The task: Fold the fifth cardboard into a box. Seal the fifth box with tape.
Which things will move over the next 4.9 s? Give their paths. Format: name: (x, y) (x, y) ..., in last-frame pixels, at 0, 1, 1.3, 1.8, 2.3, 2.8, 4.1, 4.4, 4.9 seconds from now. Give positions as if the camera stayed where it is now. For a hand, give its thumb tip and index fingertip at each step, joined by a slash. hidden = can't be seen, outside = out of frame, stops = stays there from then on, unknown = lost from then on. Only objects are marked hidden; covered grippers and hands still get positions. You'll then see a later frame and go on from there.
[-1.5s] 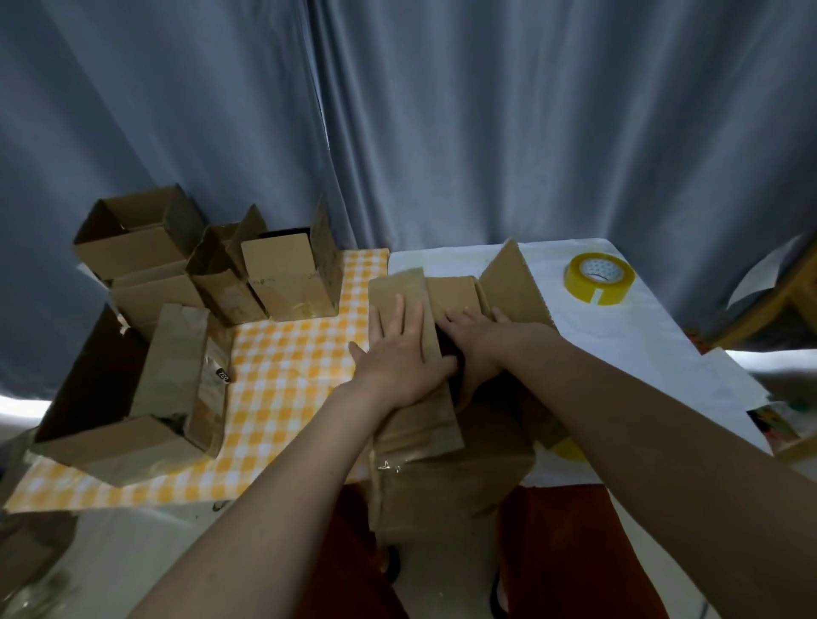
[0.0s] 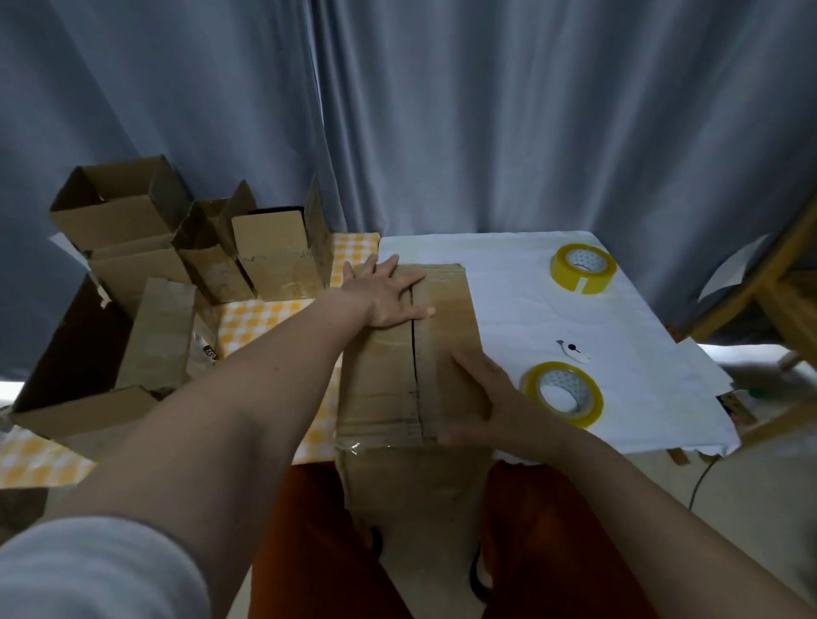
large brown cardboard box with white label: (411, 383) (403, 354) (416, 342) (419, 347) stops
yellow packing tape roll: (562, 394) (562, 394) (562, 394) (562, 394) (562, 394) (562, 394) (467, 297) (439, 291) (420, 279)
left hand: (434, 309)/(420, 270) (344, 315)/(289, 283) (365, 315)/(321, 281) (370, 341)/(324, 298) (443, 372)/(398, 297) (482, 356)/(436, 298) (425, 307)/(425, 305) (394, 295)/(394, 304) (295, 301)/(294, 313)
right hand: (438, 439)/(453, 347) (483, 293)/(485, 277) (500, 284)/(500, 269) (510, 295)/(505, 290) (510, 296)/(520, 312) (533, 322)/(525, 338) (447, 297)/(446, 273) (432, 334)/(445, 244) (450, 280)/(453, 251)

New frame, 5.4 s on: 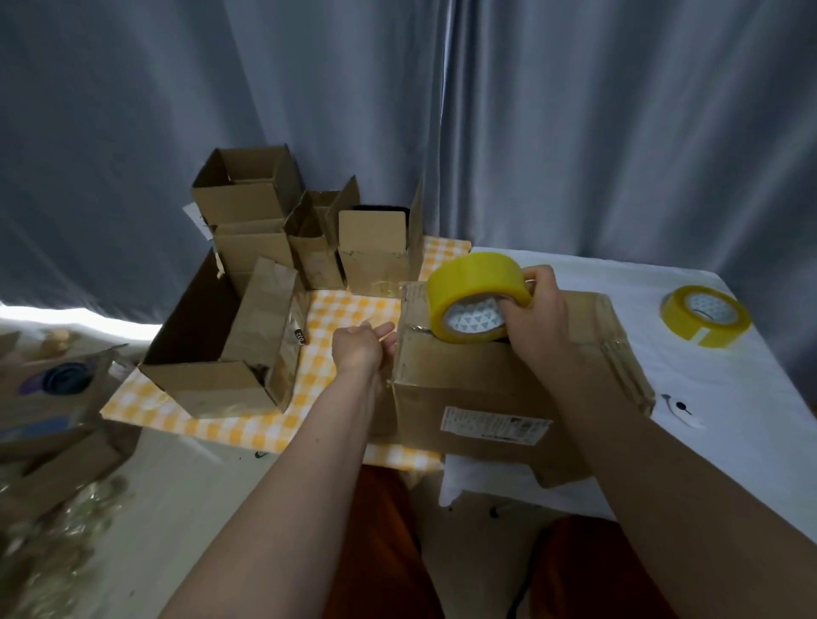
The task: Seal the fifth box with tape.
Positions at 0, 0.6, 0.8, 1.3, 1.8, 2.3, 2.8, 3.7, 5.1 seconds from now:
large brown cardboard box with white label: (511, 383) (514, 386) (513, 385) (509, 382) (515, 376) (516, 376) (518, 372) (547, 333) (571, 315)
yellow packing tape roll: (477, 297) (482, 305) (477, 307) (555, 311) (629, 302) (675, 305) (677, 330) (723, 425) (565, 460)
left hand: (363, 327)/(365, 326) (479, 373)/(431, 300) (479, 405)/(423, 301) (491, 405)/(423, 304) (502, 405)/(434, 305) (508, 404)/(435, 305) (513, 404)/(437, 306) (684, 442)/(664, 349) (539, 370)/(503, 377)
right hand: (502, 294)/(513, 281) (497, 311)/(513, 294) (497, 312)/(503, 295) (580, 318)/(589, 301) (676, 303)/(683, 272) (725, 310)/(730, 278) (716, 327)/(725, 288) (742, 444)/(771, 431) (568, 422)/(549, 436)

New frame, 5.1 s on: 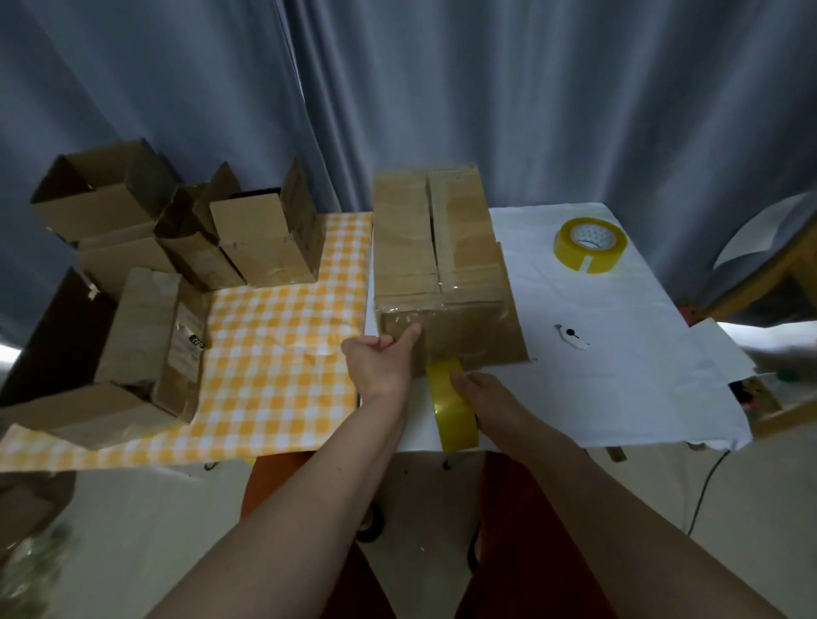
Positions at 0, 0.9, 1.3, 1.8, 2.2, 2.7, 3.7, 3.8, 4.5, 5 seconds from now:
yellow packing tape roll: (452, 406) (438, 387) (439, 387) (434, 392) (433, 391) (433, 390) (423, 391) (415, 392) (394, 410) (399, 413)
small white box cutter: (572, 336) (563, 334) (558, 344) (435, 341) (452, 342) (505, 359) hidden hidden (519, 366) (519, 366)
left hand: (416, 327)/(380, 341) (434, 350)/(423, 344) (434, 339)/(433, 346) (431, 349)/(432, 353) (434, 347)/(432, 352) (431, 345)/(428, 352) (413, 358)/(411, 361) (410, 363)/(409, 364) (397, 380)/(393, 376) (392, 383)/(382, 345)
right hand: (450, 370)/(441, 387) (566, 342)/(571, 333) (553, 343)/(554, 337) (443, 355)/(439, 344) (459, 350)/(454, 340) (498, 362)/(494, 354) (442, 305)/(433, 266) (443, 311)/(433, 263) (406, 366)/(408, 354) (405, 373)/(405, 353)

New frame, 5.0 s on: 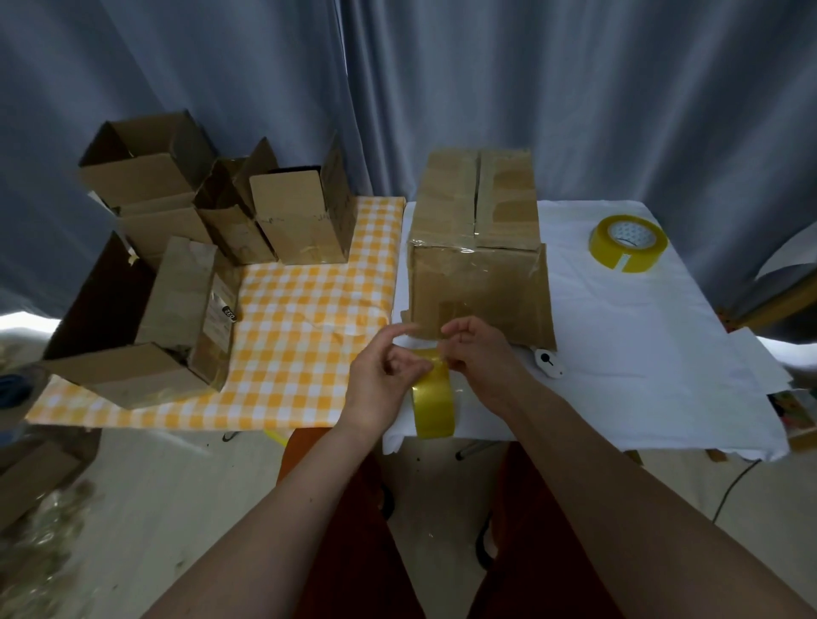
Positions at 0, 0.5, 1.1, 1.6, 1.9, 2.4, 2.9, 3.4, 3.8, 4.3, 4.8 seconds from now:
yellow packing tape roll: (433, 396) (398, 380) (358, 345) (346, 351) stops
left hand: (428, 365)/(421, 326) (393, 348)/(394, 346) (257, 388)/(269, 349) (370, 282)/(357, 251) (447, 271)/(456, 230) (478, 271)/(462, 221) (478, 270)/(432, 208) (493, 265)/(445, 224) (491, 261)/(455, 215) (493, 267)/(453, 220) (494, 267)/(446, 210)
right hand: (440, 356)/(442, 336) (417, 337)/(431, 327) (365, 370)/(351, 359) (420, 280)/(425, 249) (475, 267)/(470, 236) (497, 283)/(484, 239) (469, 249)/(466, 228) (460, 229)/(460, 211) (459, 188)/(465, 167) (450, 151)/(461, 166) (459, 208)/(462, 185)

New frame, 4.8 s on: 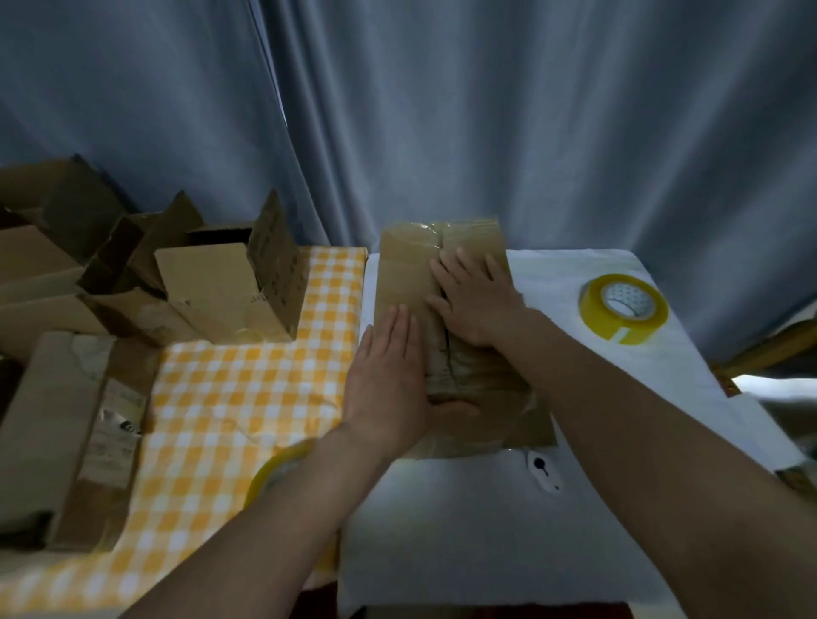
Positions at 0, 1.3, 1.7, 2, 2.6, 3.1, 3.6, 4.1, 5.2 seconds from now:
yellow packing tape roll: (288, 481) (288, 481) (288, 481) (288, 481) (288, 481) (303, 494) (334, 565) (387, 597) (466, 489)
left hand: (480, 400)/(413, 305) (447, 406)/(458, 347) (444, 411)/(451, 354) (449, 411)/(421, 310) (234, 608)/(237, 590) outside (296, 597)/(290, 533) (328, 586)/(319, 592) (369, 562)/(365, 571)
right hand: (429, 292)/(433, 258) (422, 251)/(426, 223) (418, 236)/(427, 226) (444, 342)/(444, 304) (385, 535)/(379, 524) (307, 536)/(301, 515) outside/(335, 604) outside/(390, 612) (451, 554)/(475, 528)

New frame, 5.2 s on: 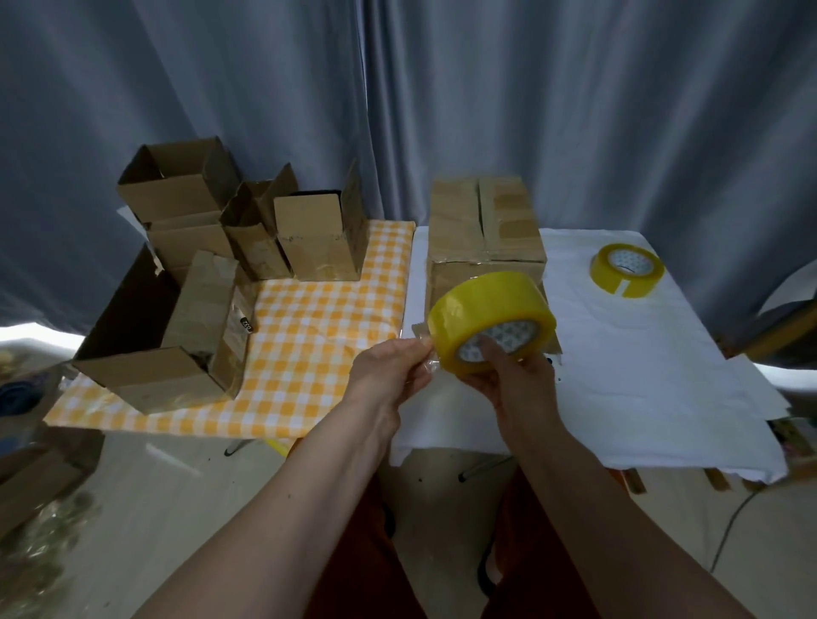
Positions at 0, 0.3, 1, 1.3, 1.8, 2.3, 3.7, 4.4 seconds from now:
yellow packing tape roll: (492, 322) (525, 317) (526, 318) (536, 297) (537, 234) (514, 225) (521, 252) (560, 261)
left hand: (432, 342)/(429, 348) (413, 329)/(411, 335) (404, 312)/(399, 317) (412, 299)/(407, 305) (418, 251)/(417, 262) (416, 248)/(413, 257) (440, 329)/(441, 263) (458, 323)/(446, 252)
right hand: (482, 338)/(497, 323) (530, 323)/(545, 311) (535, 327)/(539, 324) (531, 307)/(551, 296) (549, 241)/(554, 235) (533, 221)/(535, 224) (541, 247)/(550, 245) (573, 262)/(581, 259)

